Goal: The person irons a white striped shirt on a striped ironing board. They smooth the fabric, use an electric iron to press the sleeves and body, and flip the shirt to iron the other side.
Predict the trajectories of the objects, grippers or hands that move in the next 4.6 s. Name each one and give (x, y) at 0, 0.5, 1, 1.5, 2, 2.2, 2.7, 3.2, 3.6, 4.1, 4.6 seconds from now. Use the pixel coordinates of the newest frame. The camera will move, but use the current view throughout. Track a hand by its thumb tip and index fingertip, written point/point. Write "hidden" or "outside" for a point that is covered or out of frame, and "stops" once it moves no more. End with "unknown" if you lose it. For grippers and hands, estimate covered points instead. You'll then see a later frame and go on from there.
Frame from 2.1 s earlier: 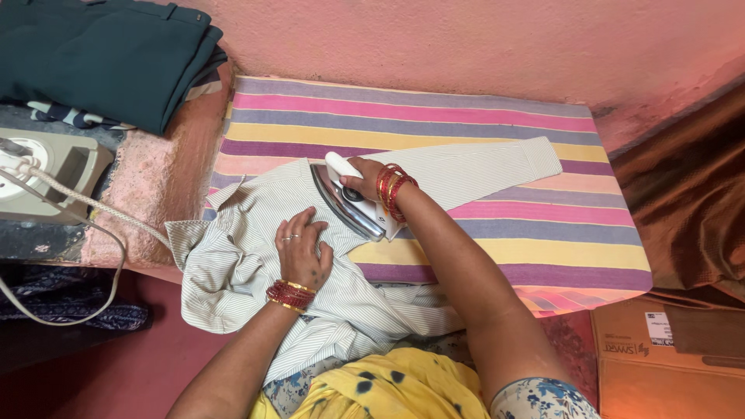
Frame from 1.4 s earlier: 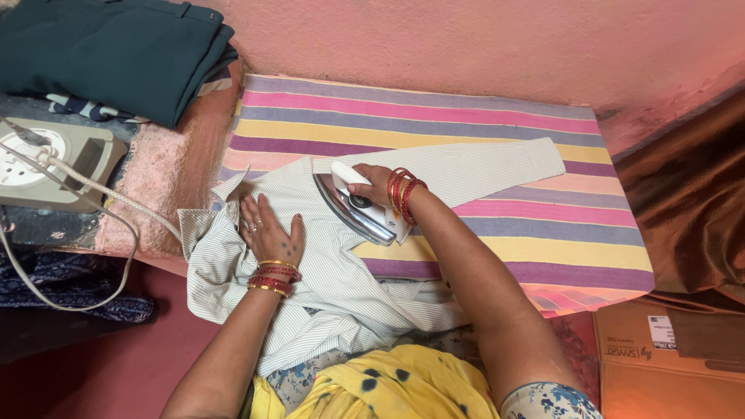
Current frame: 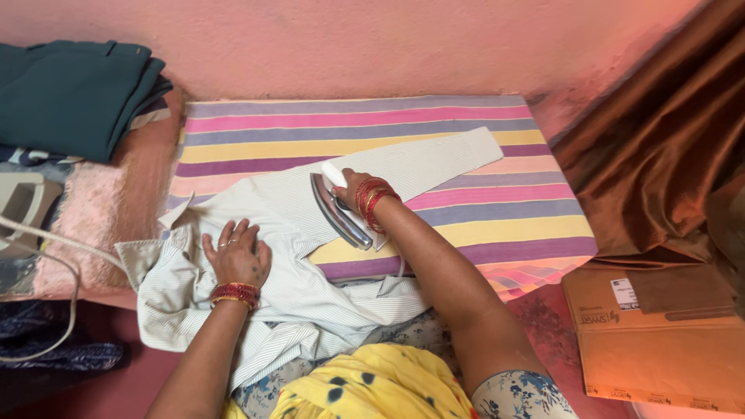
electric iron with white handle: (343, 207) (398, 184) (438, 176) (525, 184) (578, 191) (577, 209) (572, 210) stops
white striped shirt: (277, 256) (271, 261) (272, 257) (269, 243) (270, 237) (274, 233) (280, 239) (274, 254) (266, 249) (288, 279) (285, 277)
left hand: (260, 244)/(257, 229) (257, 247)/(254, 233) (255, 247)/(253, 236) (253, 243)/(248, 235) (253, 245)/(248, 240) (254, 242)/(248, 235) (261, 241)/(258, 230) (248, 203)/(239, 186) (255, 194)/(239, 182) (299, 250)/(303, 238) (183, 256)/(188, 254)
right hand: (333, 191)/(345, 180) (392, 163)/(407, 160) (437, 154)/(453, 155) (531, 174)/(534, 175) (569, 195)/(578, 192) (564, 217)/(569, 214) (552, 216)/(560, 220) (579, 258)/(590, 264) (459, 310)/(459, 302) (332, 248)/(314, 204) (433, 189)/(430, 185)

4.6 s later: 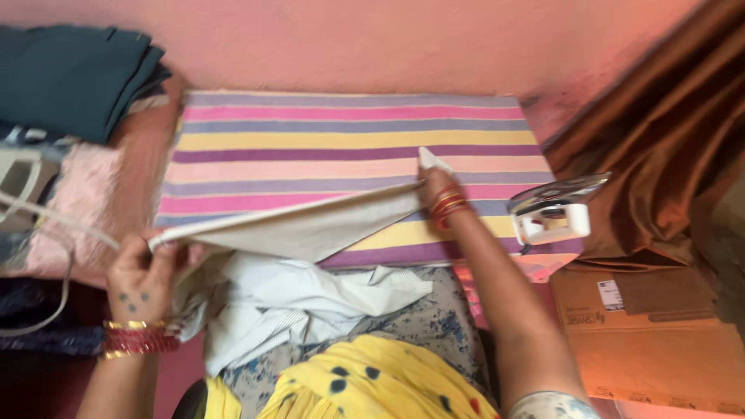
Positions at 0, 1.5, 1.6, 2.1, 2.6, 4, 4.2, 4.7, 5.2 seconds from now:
electric iron with white handle: (553, 213) (553, 213) (553, 213) (553, 213) (553, 213) (558, 205) (555, 204) (476, 186) (329, 198)
white striped shirt: (274, 268) (287, 205) (285, 221) (284, 233) (300, 234) (290, 223) (284, 224) (292, 230) (290, 233)
left hand: (170, 240)/(175, 238) (243, 188)/(250, 179) (249, 211)/(252, 205) (272, 201)/(274, 193) (320, 181)/(295, 151) (279, 224)/(257, 191) (283, 225)/(263, 191) (286, 224)/(266, 194) (280, 223)/(266, 199)
right hand: (425, 187)/(422, 183) (479, 138)/(482, 139) (479, 158)/(481, 157) (453, 177)/(465, 161) (404, 176)/(426, 155) (539, 237)/(563, 236) (537, 224)/(545, 221) (488, 189)/(499, 182) (344, 181)/(346, 180)

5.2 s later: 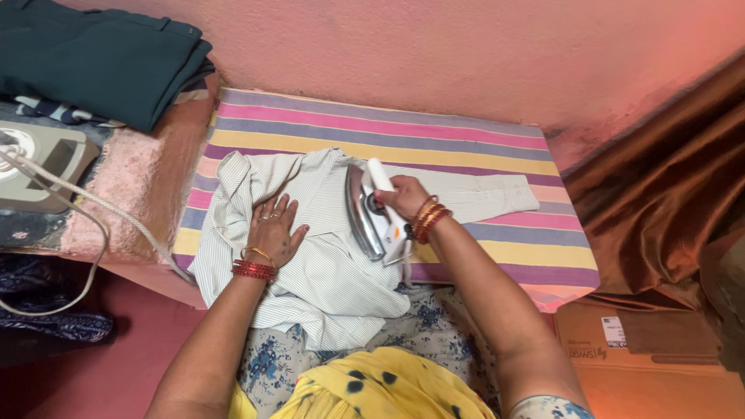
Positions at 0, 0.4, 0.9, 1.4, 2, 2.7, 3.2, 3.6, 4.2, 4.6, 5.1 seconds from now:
electric iron with white handle: (375, 213) (359, 195) (349, 197) (344, 192) (335, 207) (324, 217) (344, 206) (352, 201) (373, 202) (385, 202) (394, 200)
left hand: (306, 227)/(294, 201) (307, 228)/(295, 201) (306, 227)/(294, 201) (305, 227)/(293, 200) (279, 222)/(289, 196) (277, 220)/(291, 201) (291, 226)/(299, 209) stops
right hand: (376, 194)/(376, 193) (358, 175)/(361, 178) (349, 178)/(351, 180) (341, 172)/(344, 178) (332, 178)/(335, 187) (317, 191)/(325, 193) (338, 184)/(350, 188) (348, 179)/(362, 182) (370, 178)/(382, 182) (383, 179)/(394, 181) (393, 177)/(405, 182)

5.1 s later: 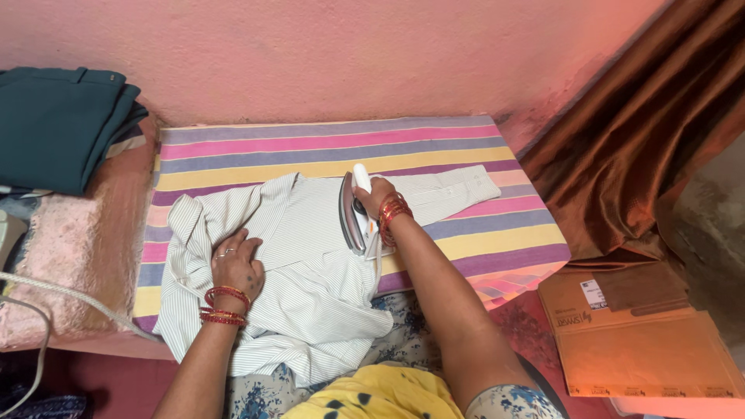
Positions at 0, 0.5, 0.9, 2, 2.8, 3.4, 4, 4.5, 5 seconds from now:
electric iron with white handle: (359, 214) (364, 214) (368, 219) (396, 214) (395, 202) (434, 190) (416, 197) (428, 220) (429, 228)
white striped shirt: (279, 270) (282, 276) (280, 272) (293, 255) stops
left hand: (253, 263)/(258, 242) (249, 265)/(256, 245) (246, 262)/(252, 245) (306, 228)/(300, 219) (396, 192)/(399, 181) (430, 179)/(440, 169) (415, 179)/(421, 174) (424, 208)/(439, 196) (433, 223)/(429, 207)
right hand: (353, 192)/(366, 194) (363, 187)/(375, 194) (373, 193)/(372, 199) (468, 220)/(479, 199) (468, 224)/(478, 207) (470, 223)/(482, 208) (471, 223)/(481, 209) (485, 216)/(506, 202) (484, 212)/(504, 201)

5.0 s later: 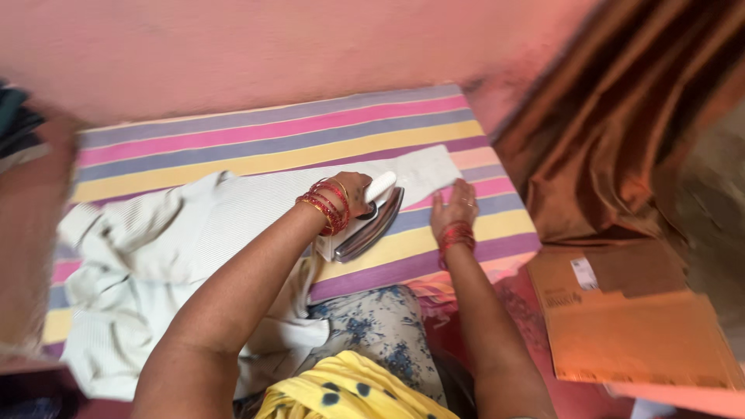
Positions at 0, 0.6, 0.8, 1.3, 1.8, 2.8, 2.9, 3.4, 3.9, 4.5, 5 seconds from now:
electric iron with white handle: (367, 216) (315, 205) (315, 205) (314, 203) (394, 225) (439, 197) (434, 192) (439, 192) (362, 190) (324, 207) (298, 215)
white striped shirt: (192, 268) (192, 268) (205, 274) (209, 269) (217, 270) (217, 266) (211, 266) (195, 275) (183, 286) (195, 287) (181, 281)
left hand: (368, 211)/(366, 193) (274, 192)/(274, 179) (234, 223)/(228, 206) (222, 234)/(199, 209) (225, 235)/(204, 209) (222, 236)/(200, 211) (222, 235)/(199, 209) (220, 240)/(196, 219) (211, 236)/(190, 217) (231, 235)/(208, 214) (202, 243)/(182, 219)
right hand: (436, 192)/(460, 179) (421, 191)/(435, 183) (334, 188)/(350, 175) (320, 197)/(334, 169) (407, 219)/(417, 193) (452, 191)/(459, 169) (445, 185)/(450, 166) (443, 177)/(450, 169) (363, 178)/(370, 156) (322, 198)/(331, 184) (295, 202)/(304, 187)

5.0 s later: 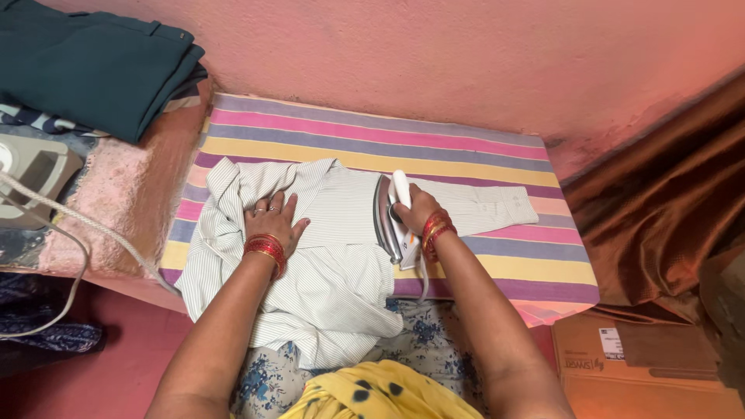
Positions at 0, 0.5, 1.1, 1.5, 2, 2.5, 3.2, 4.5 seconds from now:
electric iron with white handle: (393, 219) (360, 221) (339, 199) (346, 198) (345, 196) (344, 195) (342, 198) (335, 204)
white striped shirt: (303, 250) (306, 247) (310, 248) (297, 251) (282, 251) (279, 244) (286, 234) (289, 254)
left hand: (307, 220)/(292, 194) (301, 215)/(289, 193) (297, 232)/(284, 202) (271, 240)/(260, 224) (256, 244)/(251, 238) (254, 245)/(249, 239) (255, 235)/(259, 226) (252, 233)/(256, 228)
right hand: (397, 207)/(404, 196) (361, 208)/(369, 194) (339, 183)/(346, 182) (342, 180)/(357, 175) (342, 178)/(360, 173) (330, 173)/(351, 171) (319, 167)/(330, 166) (338, 174)/(347, 185)

